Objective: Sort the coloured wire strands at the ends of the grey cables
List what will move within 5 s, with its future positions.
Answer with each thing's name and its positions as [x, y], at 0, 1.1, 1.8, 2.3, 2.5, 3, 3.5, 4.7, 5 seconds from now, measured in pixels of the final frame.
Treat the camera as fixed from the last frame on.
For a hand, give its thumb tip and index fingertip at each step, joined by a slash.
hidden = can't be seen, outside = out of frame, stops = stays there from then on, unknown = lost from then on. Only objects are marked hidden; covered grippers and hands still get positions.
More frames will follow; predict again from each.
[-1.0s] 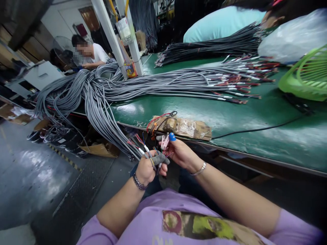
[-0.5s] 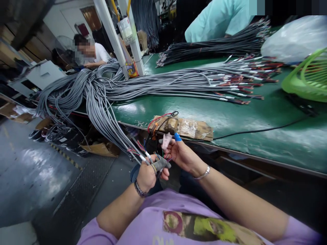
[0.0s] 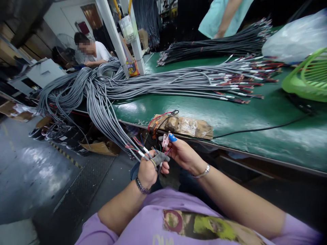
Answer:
left hand: [165, 153]/[166, 158] [163, 153]/[164, 158] [164, 155]/[164, 160] [172, 166]/[168, 169] [165, 158]/[164, 163] [162, 157]/[162, 163] [160, 155]/[160, 160] [164, 153]/[165, 158] [166, 153]/[166, 157]
right hand: [170, 135]/[165, 142] [172, 135]/[166, 143] [173, 137]/[165, 147] [164, 158]/[165, 162] [169, 155]/[167, 155] [162, 155]/[166, 158] [165, 158]/[169, 159] [172, 133]/[165, 145] [170, 130]/[164, 138]

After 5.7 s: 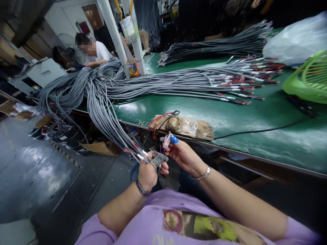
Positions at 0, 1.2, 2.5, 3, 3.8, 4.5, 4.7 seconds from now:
bunch of grey cables: [137, 152] [137, 153] [137, 153] [136, 158] [138, 154] [136, 159] [137, 163]
left hand: [165, 154]/[164, 158] [163, 157]/[164, 160] [162, 156]/[162, 160] [161, 162]/[162, 159] [165, 157]/[164, 155] [163, 165]/[164, 160] [169, 174]/[169, 173]
right hand: [171, 136]/[166, 142] [170, 133]/[166, 138] [166, 154]/[168, 158] [172, 140]/[168, 147] [172, 131]/[167, 138] [171, 153]/[170, 154] [164, 171]/[161, 164]

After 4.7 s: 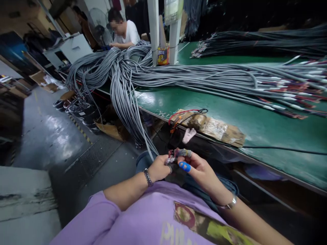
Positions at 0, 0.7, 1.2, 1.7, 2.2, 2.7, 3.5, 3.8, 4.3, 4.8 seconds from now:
bunch of grey cables: [152, 150] [148, 152] [153, 152] [156, 151] [160, 147] [156, 145] [155, 147] [154, 148] [153, 146] [154, 142]
left hand: [183, 168]/[183, 167] [167, 167]/[169, 165] [184, 168]/[181, 175] [182, 163]/[177, 166] [189, 163]/[182, 167] [183, 159]/[178, 159] [185, 164]/[174, 163] [184, 166]/[177, 166] [179, 156]/[174, 159] [181, 156]/[173, 160]
right hand: [181, 163]/[178, 156] [211, 158]/[213, 157] [189, 162]/[188, 162] [184, 161]/[187, 163] [184, 157]/[186, 162] [182, 156]/[184, 157] [176, 158]/[181, 160] [180, 160]/[183, 162] [182, 158]/[185, 162] [199, 145]/[192, 151]

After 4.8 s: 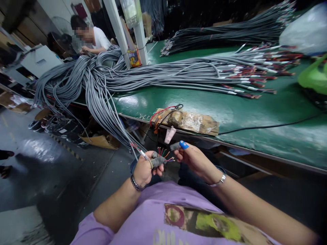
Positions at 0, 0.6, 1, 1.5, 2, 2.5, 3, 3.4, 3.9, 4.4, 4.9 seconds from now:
left hand: [165, 158]/[159, 163] [171, 153]/[167, 156] [171, 153]/[169, 155] [170, 156]/[164, 160] [171, 156]/[165, 161] [169, 156]/[165, 162] [165, 154]/[161, 158] [167, 149]/[164, 153] [169, 149]/[165, 152] [168, 153]/[165, 158] [166, 147]/[163, 152]
right hand: [180, 142]/[176, 149] [174, 128]/[166, 136] [172, 125]/[165, 134] [172, 130]/[166, 137] [169, 150]/[169, 151] [166, 151]/[168, 153] [176, 130]/[171, 139] [175, 128]/[167, 140] [173, 126]/[166, 133] [172, 132]/[167, 136] [172, 130]/[167, 135]

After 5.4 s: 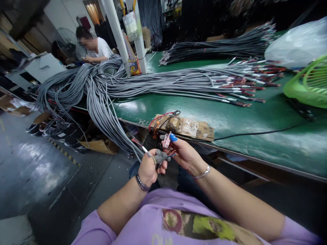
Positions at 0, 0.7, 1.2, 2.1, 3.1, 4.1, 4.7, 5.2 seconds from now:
left hand: [166, 154]/[164, 158] [163, 154]/[162, 160] [164, 152]/[162, 157] [165, 156]/[162, 162] [168, 161]/[166, 165] [169, 153]/[165, 158] [168, 158]/[164, 164] [165, 158]/[163, 165]
right hand: [170, 135]/[166, 141] [171, 136]/[166, 142] [171, 131]/[165, 137] [175, 131]/[166, 141] [163, 155]/[166, 158] [172, 132]/[164, 140] [175, 132]/[164, 142] [165, 155]/[167, 157]

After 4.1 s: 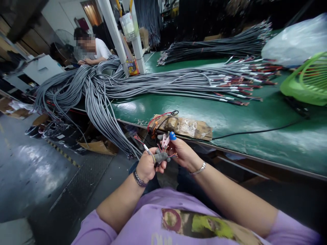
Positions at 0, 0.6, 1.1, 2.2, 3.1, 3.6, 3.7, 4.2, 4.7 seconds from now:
bunch of grey cables: [138, 150] [137, 152] [137, 154] [138, 151] [138, 157] [138, 157] [138, 156] [139, 152] [139, 153]
left hand: [167, 153]/[164, 158] [167, 158]/[163, 164] [164, 158]/[161, 165] [165, 150]/[165, 157] [164, 159]/[164, 166] [164, 159]/[162, 166] [164, 157]/[163, 165] [166, 151]/[165, 158] [168, 152]/[165, 160]
right hand: [170, 132]/[162, 140] [173, 132]/[163, 142] [163, 155]/[166, 157] [173, 132]/[163, 143] [168, 154]/[169, 159] [174, 141]/[174, 151] [175, 136]/[169, 146] [169, 134]/[166, 141] [170, 134]/[166, 139]

